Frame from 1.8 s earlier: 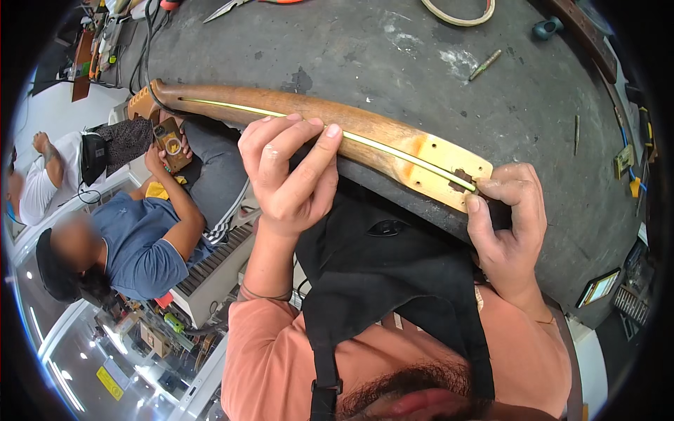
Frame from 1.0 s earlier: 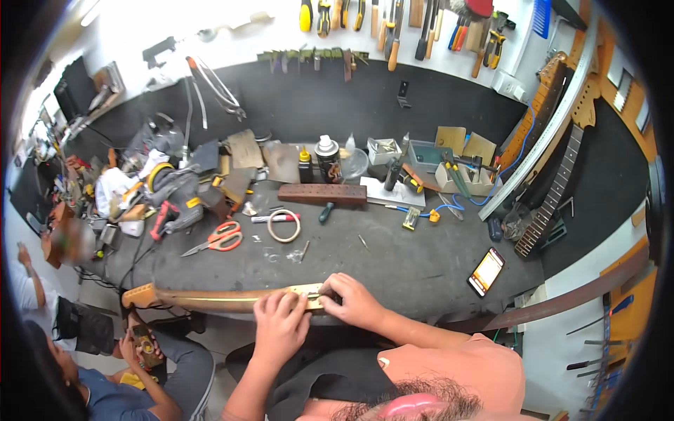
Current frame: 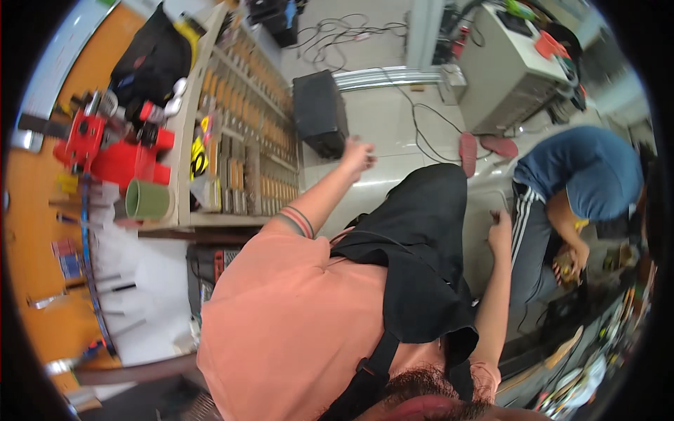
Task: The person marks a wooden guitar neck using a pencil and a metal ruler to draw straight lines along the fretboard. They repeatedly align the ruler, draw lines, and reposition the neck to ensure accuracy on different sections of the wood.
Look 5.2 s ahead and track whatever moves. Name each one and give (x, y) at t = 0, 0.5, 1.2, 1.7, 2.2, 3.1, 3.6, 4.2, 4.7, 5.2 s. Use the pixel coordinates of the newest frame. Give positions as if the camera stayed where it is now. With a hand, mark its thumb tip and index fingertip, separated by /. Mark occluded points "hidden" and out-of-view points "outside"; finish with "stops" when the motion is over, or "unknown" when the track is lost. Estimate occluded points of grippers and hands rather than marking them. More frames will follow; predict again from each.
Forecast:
yellow pencil: hidden hidden hidden hidden hidden hidden hidden (258, 40) (266, 45) (593, 310)
left hand: (372, 147)/(358, 135) (255, 111)/(235, 117) (267, 82)/(239, 83) (242, 84)/(222, 90) (235, 75)/(213, 84) (223, 71)/(223, 68) (242, 62)/(232, 70) (259, 52)/(260, 53) (273, 58)/(268, 60) (598, 299)/(597, 316)
right hand: (497, 229)/(493, 212) (433, 247)/(436, 246) (437, 242)/(428, 243) (435, 241)/(426, 243) (443, 237)/(434, 241) (437, 233)/(434, 235) (439, 238)/(443, 236) (444, 243)/(444, 241) (452, 257)/(454, 252) (482, 316)/(493, 312)

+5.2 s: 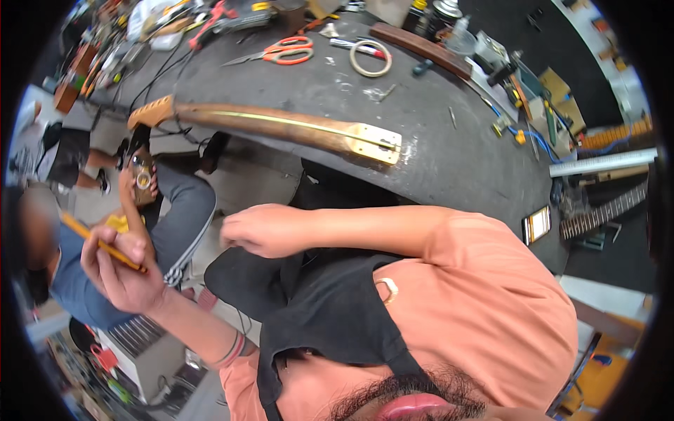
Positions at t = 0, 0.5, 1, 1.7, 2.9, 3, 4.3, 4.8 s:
wooden guitar neck: (269, 122) (279, 141) (285, 142) (298, 157) (296, 157) (296, 155) (298, 152) (258, 127)
green truss rod: (284, 121) (292, 138) (298, 137) (328, 154) (329, 155) (328, 155) (310, 149) (270, 122)
yellow pencil: (102, 243) (355, 145) (357, 145) (319, 126) (319, 126) (319, 125) (299, 84) (351, 115)
left hand: (98, 257)/(94, 234) (352, 157)/(364, 145) (355, 158)/(368, 145) (326, 138)/(327, 125) (325, 140)/(327, 125) (325, 141)/(327, 125) (311, 87)/(313, 74) (384, 126)/(378, 122)
right hand: (244, 246)/(230, 245) (402, 167)/(407, 156) (395, 167)/(402, 157) (398, 172)/(402, 154) (398, 183)/(393, 157) (398, 183)/(393, 157) (401, 182)/(393, 157) (397, 187)/(391, 158)

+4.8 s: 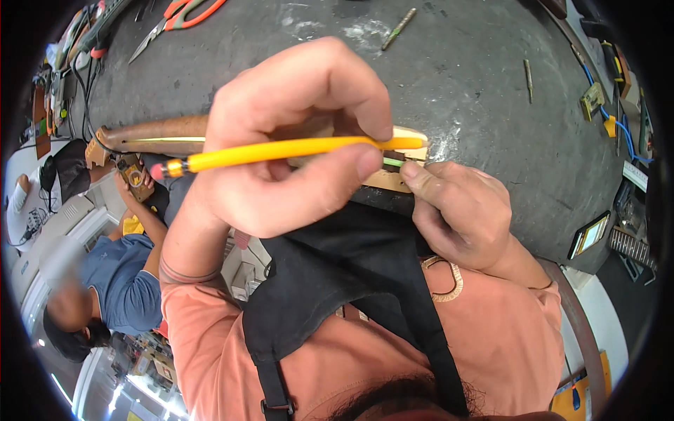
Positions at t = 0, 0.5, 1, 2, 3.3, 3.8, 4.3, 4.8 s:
wooden guitar neck: (195, 131) (203, 127) (177, 127) (173, 120) (280, 134) (278, 131) (281, 131) (282, 124)
green truss rod: (195, 139) (304, 151) (314, 155) (385, 169) (284, 138) stops
yellow pencil: (290, 148) (306, 156) (309, 123) (315, 102) (344, 249) (340, 246) (342, 245) (302, 219)
left hand: (373, 161)/(361, 139) (370, 163)/(358, 145) (373, 156)/(357, 135) (369, 148)/(359, 126) (386, 213)/(370, 214) (385, 204)/(370, 206) (384, 204)/(370, 207) (340, 212)/(309, 196)
right hand: (416, 196)/(404, 164) (410, 198)/(402, 173) (408, 202)/(401, 176) (409, 206)/(401, 177) (469, 173)/(417, 163) (475, 174)/(421, 164) (474, 177)/(418, 163) (477, 179)/(420, 165)

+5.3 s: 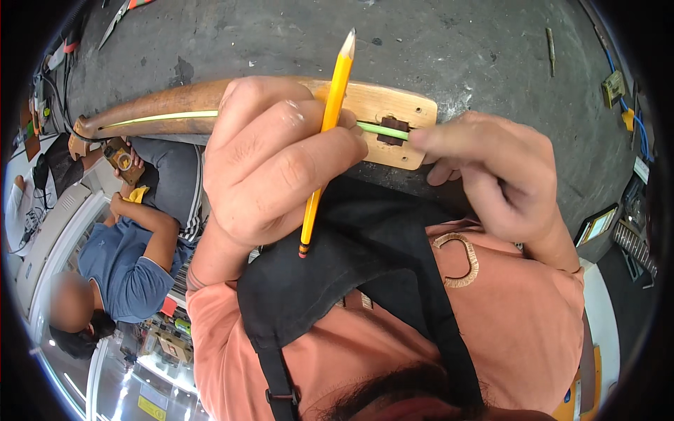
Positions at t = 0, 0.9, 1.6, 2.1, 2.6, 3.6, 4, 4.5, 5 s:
wooden guitar neck: (211, 105) (210, 105) (209, 104) (211, 106) (203, 104) (211, 105) (209, 105) (202, 106) (259, 105)
green truss rod: (211, 114) (212, 115) (210, 114) (213, 115) (205, 113) (215, 114) (214, 113) (202, 114) (247, 112)
yellow pencil: (327, 137) (331, 149) (329, 148) (335, 146) (322, 144) (334, 146) (328, 146) (312, 131) (213, 132)
left hand: (347, 143)/(345, 134) (346, 154)/(350, 140) (344, 151)/(352, 137) (345, 146)/(351, 136) (335, 142)/(337, 130) (344, 151)/(354, 136) (342, 141)/(348, 135) (332, 134)/(329, 121) (243, 125)/(227, 111)
right hand: (478, 150)/(427, 131) (453, 133)/(461, 129) (450, 192)/(418, 170) (466, 161)/(447, 147) (454, 158)/(444, 147) (430, 149)/(438, 136) (440, 144)/(457, 151) (421, 137)/(424, 136) (468, 117)/(468, 112)

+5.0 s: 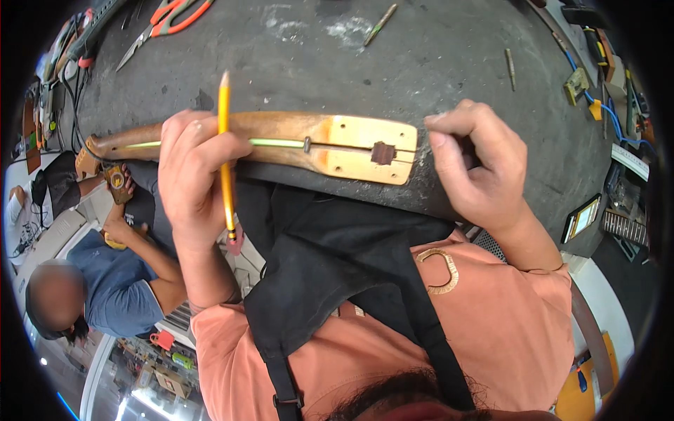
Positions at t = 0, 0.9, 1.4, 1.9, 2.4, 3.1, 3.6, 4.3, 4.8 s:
wooden guitar neck: (263, 135) (214, 123) (212, 115) (212, 111) (223, 105) (223, 98) (222, 105) stops
green truss rod: (253, 141) (196, 135) (191, 128) (195, 125) (195, 112) (182, 114) (169, 121) stops
yellow pencil: (225, 156) (164, 148) (181, 135) (181, 134) (175, 123) (173, 124) (195, 191) (200, 184) (206, 195)
left hand: (250, 152)/(240, 137) (191, 157)/(169, 124) (194, 144)/(185, 119) (195, 143)/(187, 114) (191, 135)/(181, 110) (198, 131)/(181, 110) (220, 176)/(198, 177) (226, 173)/(202, 169) (230, 176)/(206, 179)
right hand: (438, 135)/(437, 131) (369, 147)/(365, 133) (356, 132)/(344, 123) (342, 137)/(329, 127) (278, 119)/(285, 101) unknown

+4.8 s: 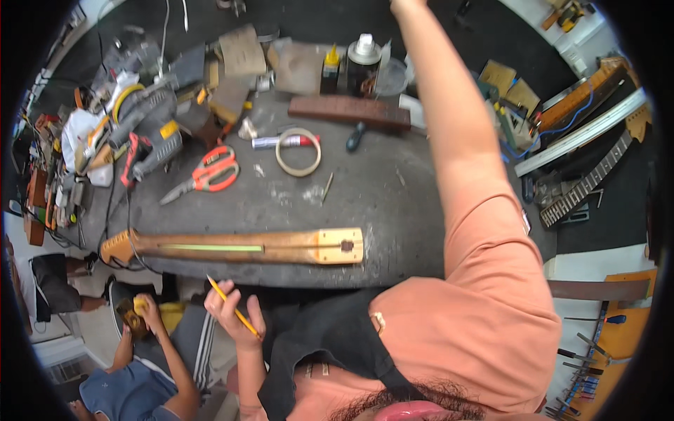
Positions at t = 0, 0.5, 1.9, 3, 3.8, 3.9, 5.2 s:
yellow pencil: (234, 307) (213, 297) (353, 286) (307, 260) (318, 267) (318, 267) (343, 286)
left hand: (249, 296)/(236, 293) (227, 286)/(212, 281) (363, 289)/(353, 284) (313, 274)/(309, 251) (333, 262)/(318, 253) (333, 261)/(317, 254) (359, 263)/(344, 262)
right hand: outside (401, 28)/(401, 34) (364, 247)/(376, 253) (370, 249)/(382, 256) (360, 249)/(384, 253) (360, 249)/(384, 253) (363, 254)/(384, 253)

